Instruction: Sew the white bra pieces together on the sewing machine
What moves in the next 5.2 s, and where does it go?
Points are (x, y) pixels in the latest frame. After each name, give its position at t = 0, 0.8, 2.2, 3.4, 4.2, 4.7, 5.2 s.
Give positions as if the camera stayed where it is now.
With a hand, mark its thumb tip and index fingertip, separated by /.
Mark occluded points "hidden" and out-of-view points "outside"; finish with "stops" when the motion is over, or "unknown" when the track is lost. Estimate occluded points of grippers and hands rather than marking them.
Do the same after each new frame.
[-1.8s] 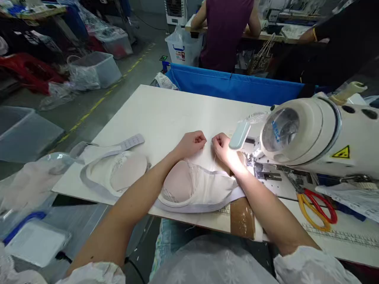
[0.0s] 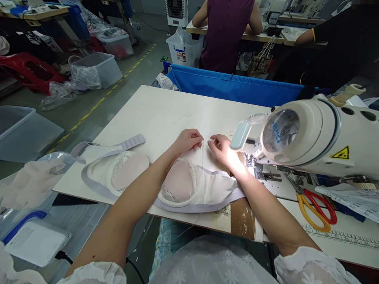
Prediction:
left hand: (203, 140)/(202, 142) (202, 139)/(201, 142) (205, 142)/(205, 145) (202, 142)/(203, 143) (203, 142)/(205, 145) (195, 141)/(198, 138) (196, 139)/(197, 141)
right hand: (211, 142)/(211, 141) (209, 145)/(208, 150) (210, 144)/(210, 148) (215, 143)/(215, 147) (211, 143)/(209, 146) (213, 145)/(211, 148) (214, 144)/(213, 148)

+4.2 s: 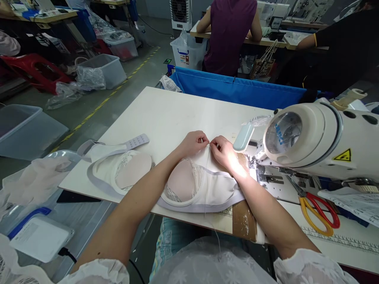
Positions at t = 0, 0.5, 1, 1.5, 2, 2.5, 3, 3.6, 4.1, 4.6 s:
thin white thread: (209, 156) (208, 155) (208, 155) (210, 153) (214, 154) (207, 151) (205, 148) stops
left hand: (206, 143)/(208, 146) (198, 142)/(200, 139) (199, 140)/(200, 142) (201, 140)/(202, 143) (200, 139)/(202, 143) (199, 138)/(202, 143) (197, 133)/(199, 134) (206, 133)/(204, 145) (204, 131)/(202, 137) (206, 133)/(202, 137)
right hand: (214, 144)/(211, 147) (215, 146)/(213, 149) (217, 145)/(216, 149) (216, 137)/(214, 141) (220, 143)/(218, 146) (210, 139)/(205, 138) (208, 137)/(208, 140) (206, 133)/(207, 135) (201, 133)/(204, 136) (202, 136)/(205, 138)

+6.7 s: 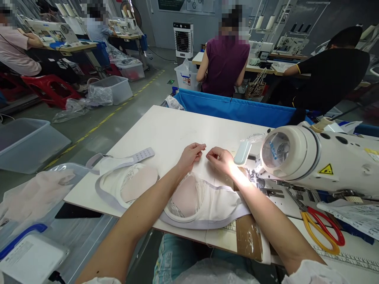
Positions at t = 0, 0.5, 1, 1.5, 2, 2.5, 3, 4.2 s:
thin white thread: (206, 161) (207, 162) (209, 168) (207, 167) (208, 162) (206, 162) (210, 163) (218, 166)
left hand: (207, 145)/(203, 149) (207, 144)/(202, 148) (207, 144)/(203, 149) (207, 144)/(204, 149) (210, 145)/(207, 150) (210, 146)/(206, 151) (209, 147)/(207, 151) (214, 149)/(210, 154)
right hand: (210, 156)/(208, 159) (214, 164)/(213, 168) (219, 160)/(219, 165) (213, 168)/(211, 172) (212, 153)/(208, 151) (207, 154)/(207, 154) (214, 152)/(212, 155) (220, 146)/(221, 149)

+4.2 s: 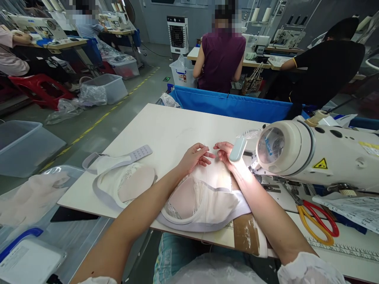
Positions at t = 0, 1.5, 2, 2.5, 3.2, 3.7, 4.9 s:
thin white thread: (214, 163) (210, 168) (220, 173) (221, 168) (224, 168) (224, 167) (236, 195)
left hand: (210, 147)/(207, 151) (202, 140)/(202, 144) (216, 148)/(214, 152) (228, 151)/(224, 155) (223, 151)/(221, 155) (221, 148)/(218, 153) (221, 186)/(214, 187)
right hand: (216, 143)/(218, 146) (208, 155)/(212, 158) (229, 164)/(232, 170) (224, 163)/(221, 160) (229, 162)/(229, 167) (231, 161)/(230, 166) unknown

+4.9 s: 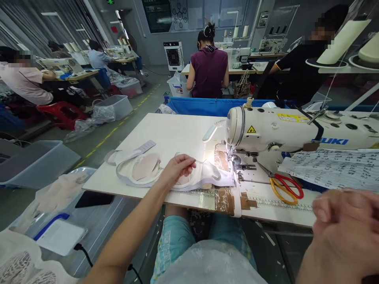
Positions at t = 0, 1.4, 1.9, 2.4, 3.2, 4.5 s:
thin white thread: (208, 166) (217, 172) (207, 177) (202, 172) (220, 162) (212, 158)
left hand: (195, 158)/(193, 162) (211, 171)/(212, 174) (204, 162)/(204, 164) (200, 162)/(200, 165) (222, 165)/(223, 162) (216, 156)/(209, 163)

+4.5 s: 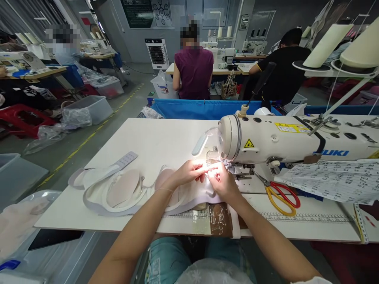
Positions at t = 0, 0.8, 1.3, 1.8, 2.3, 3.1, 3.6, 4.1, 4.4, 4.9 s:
left hand: (210, 170)/(202, 178) (207, 167)/(202, 175) (208, 169)/(204, 178) (210, 171)/(204, 180) (211, 171)/(207, 181) (212, 172)/(208, 183) stops

